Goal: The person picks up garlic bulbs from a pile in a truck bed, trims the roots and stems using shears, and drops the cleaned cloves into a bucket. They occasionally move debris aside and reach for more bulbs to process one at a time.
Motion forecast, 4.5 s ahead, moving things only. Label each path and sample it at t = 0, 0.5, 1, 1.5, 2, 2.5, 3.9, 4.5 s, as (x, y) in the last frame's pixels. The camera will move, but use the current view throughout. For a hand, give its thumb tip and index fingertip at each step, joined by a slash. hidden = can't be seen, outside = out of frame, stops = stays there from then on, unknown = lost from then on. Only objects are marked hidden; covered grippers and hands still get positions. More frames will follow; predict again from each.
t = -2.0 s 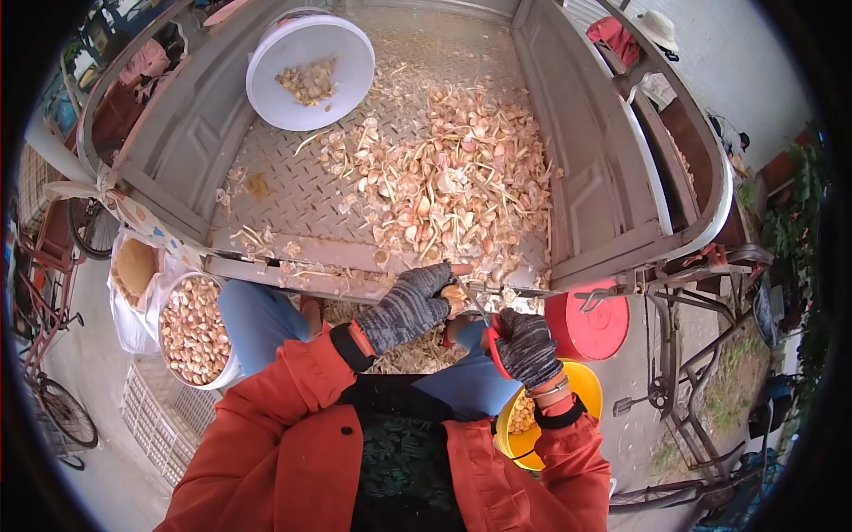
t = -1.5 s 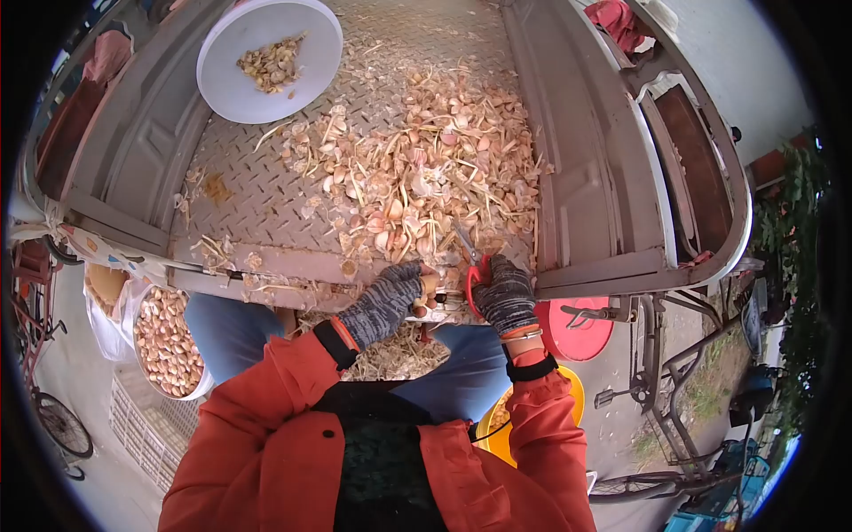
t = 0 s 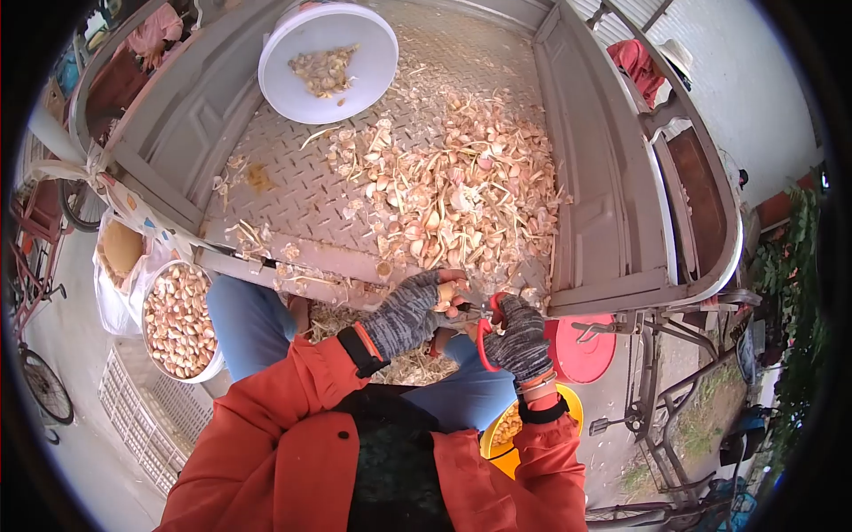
red-handled shears: (487, 318) (491, 297) (434, 234) (454, 317) (473, 266) (458, 292) (517, 379) (479, 362)
handful of garlic cloves: (449, 297) (279, 296) hidden hidden hidden hidden hidden hidden
left hand: (449, 290)/(459, 280) (278, 286)/(290, 279) (182, 280)/(174, 263) (416, 258)/(414, 230) (416, 253)/(419, 222) (425, 290)/(424, 279) (405, 349)/(403, 344) (401, 347)/(402, 348)
right hand: (475, 327)/(498, 307) (487, 303)/(495, 291) (432, 242)/(446, 239) (451, 325)/(463, 320) (470, 272)/(478, 265) (429, 302)/(443, 287) (489, 389)/(495, 384) (454, 371)/(464, 363)

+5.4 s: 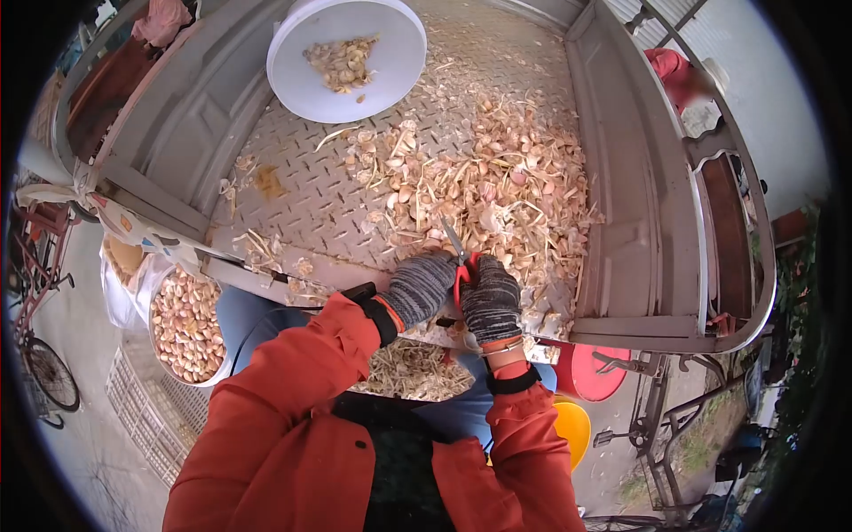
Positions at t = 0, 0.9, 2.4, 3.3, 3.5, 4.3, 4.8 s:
red-handled shears: (463, 263) (467, 403) (436, 259) (324, 369) (371, 409) (496, 298) (468, 288)
handful of garlic cloves: hidden (405, 379) (400, 296) (262, 356) hidden hidden hidden
left hand: (449, 279)/(449, 269) (408, 384)/(422, 372) (394, 275)/(410, 276) (247, 346)/(255, 332) (188, 343)/(188, 334) (176, 312)/(160, 301) (284, 337)/(285, 310)
right hand: (462, 272)/(475, 261) (447, 409)/(479, 397) (431, 269)/(448, 261) (311, 374)/(313, 367) (369, 406)/(374, 391) (495, 311)/(511, 302) (482, 269)/(498, 261)

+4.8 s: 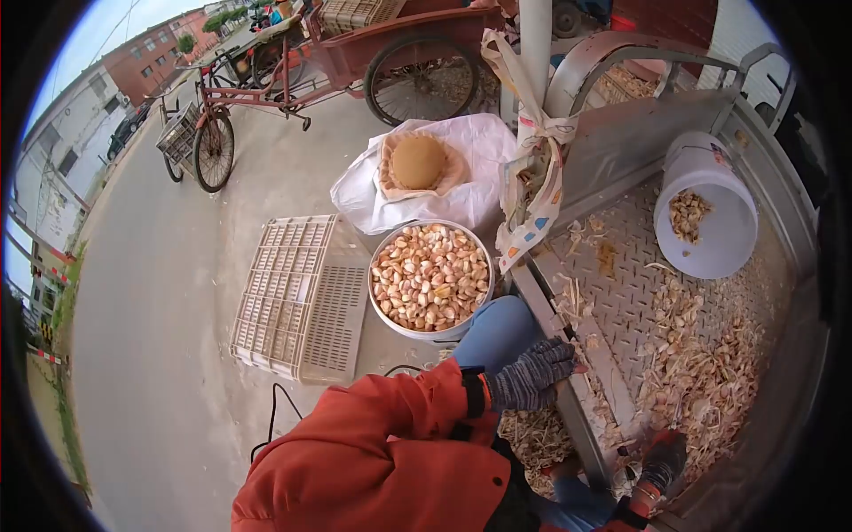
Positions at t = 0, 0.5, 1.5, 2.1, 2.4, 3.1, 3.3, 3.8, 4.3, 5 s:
red-handled shears: (650, 439) (675, 466) (582, 439) (571, 416) (566, 408) (566, 409) (567, 417) (573, 433) (546, 492) (627, 482)
handful of garlic cloves: hidden hidden hidden hidden hidden hidden hidden (366, 260) outside (612, 469)
left hand: (550, 376)/(574, 362) (463, 313)/(471, 308) (407, 302)/(406, 286) (388, 252)/(390, 254) (401, 243)/(397, 234) (372, 271)/(377, 261) (374, 273)/(378, 262) (370, 250)/(371, 258) outside (613, 470)/(624, 467)
right hand: (670, 433)/(678, 436) (685, 447)/(686, 444) (565, 438)/(565, 440) (551, 415)/(554, 419) (548, 404)/(550, 412) (550, 405)/(552, 408) (549, 416)/(550, 415) (553, 431)/(555, 427) (558, 484)/(567, 475) (613, 479)/(616, 455)

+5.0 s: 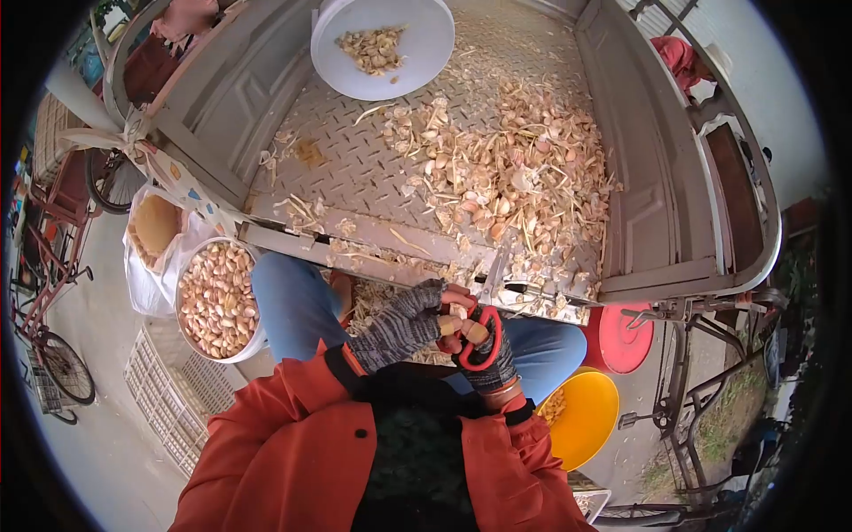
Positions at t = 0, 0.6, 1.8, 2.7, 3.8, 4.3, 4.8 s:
red-handled shears: (487, 313) (477, 313) (499, 224) (562, 227) (513, 283) (507, 178) (525, 182)
handful of garlic cloves: (455, 317) (438, 292) hidden (472, 268) (462, 259) (458, 222) (463, 204)
left hand: (455, 318)/(469, 302) (440, 299)/(442, 279) (486, 217)/(483, 206) (471, 265)/(475, 260) (465, 235)/(467, 248) (462, 210)/(468, 212) (471, 197)/(472, 200)
right hand: (464, 325)/(447, 300) (471, 334)/(493, 305) (499, 229)/(512, 228) (559, 240)/(569, 224) (501, 290)/(505, 283) (506, 184)/(517, 183) (520, 181)/(525, 184)

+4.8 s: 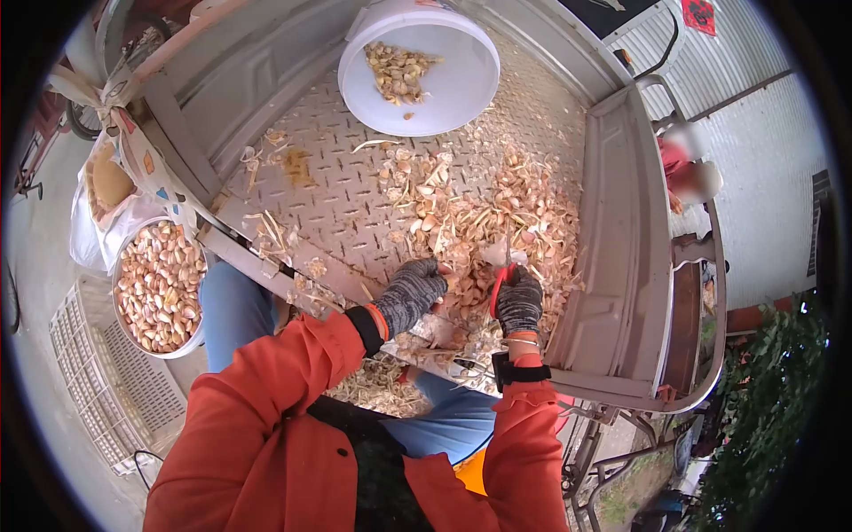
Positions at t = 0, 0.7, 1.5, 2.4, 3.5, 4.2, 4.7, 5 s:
red-handled shears: (506, 273) (484, 359) (424, 428) (483, 277) (456, 299) (478, 327) (480, 345) (475, 333)
handful of garlic cloves: (443, 282) (431, 366) (376, 394) hidden hidden hidden hidden hidden
handful of garlic cloves: hidden hidden hidden hidden (428, 261) (409, 209) (424, 230) (434, 245)
left hand: (454, 279)/(452, 280) (440, 362)/(445, 356) (388, 401)/(389, 395) (364, 222)/(384, 208) (424, 279)/(443, 267) (407, 223)/(413, 214) (422, 228)/(433, 201) (442, 245)/(452, 235)
right hand: (502, 271)/(504, 273) (460, 369)/(458, 362) (419, 432)/(429, 430) (466, 270)/(469, 260) (455, 311)/(471, 293) (455, 331)/(458, 327) (460, 350)/(465, 347) (466, 335)/(474, 330)

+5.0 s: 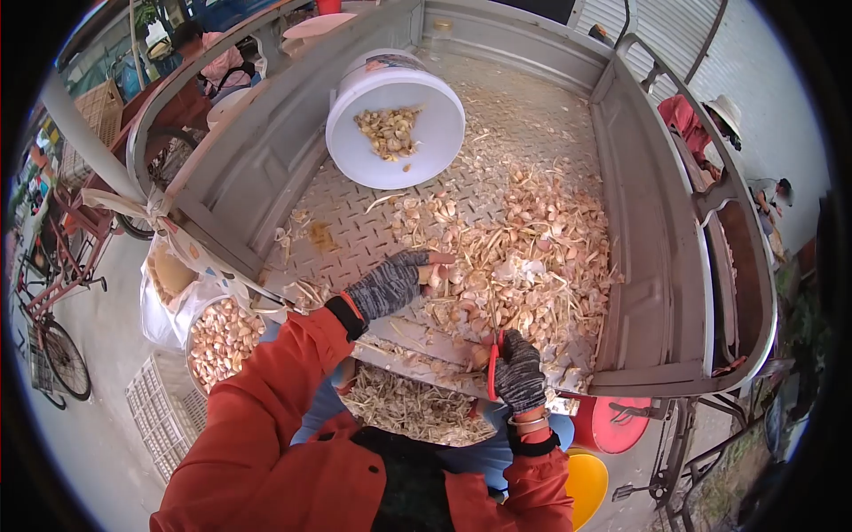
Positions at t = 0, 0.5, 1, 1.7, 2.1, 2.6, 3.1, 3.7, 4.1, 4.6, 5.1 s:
red-handled shears: (497, 348) (478, 302) (455, 241) (441, 320) (417, 271) (415, 252) (435, 194) (454, 214) (536, 344) (501, 366) (427, 409)
handful of garlic cloves: (434, 274) (400, 273) (399, 278) (397, 285) (339, 286) hidden hidden hidden hidden hidden hidden
left hand: (438, 272)/(451, 262) (400, 270)/(414, 263) (416, 269)/(419, 254) (400, 288)/(408, 277) (342, 283)/(348, 283) (225, 351)/(219, 335) (232, 341)/(237, 330) (388, 235)/(401, 217) (411, 268)/(419, 261) (423, 277)/(430, 260) (406, 360)/(410, 351)
right hand: (487, 352)/(496, 347) (471, 307)/(472, 295) (454, 244)/(462, 233) (440, 320)/(448, 313) (399, 282)/(403, 294) (418, 256)/(425, 245) (439, 198)/(441, 184) (453, 220)/(456, 203) (527, 353)/(529, 340) (488, 371)/(493, 363) (409, 408)/(421, 402)

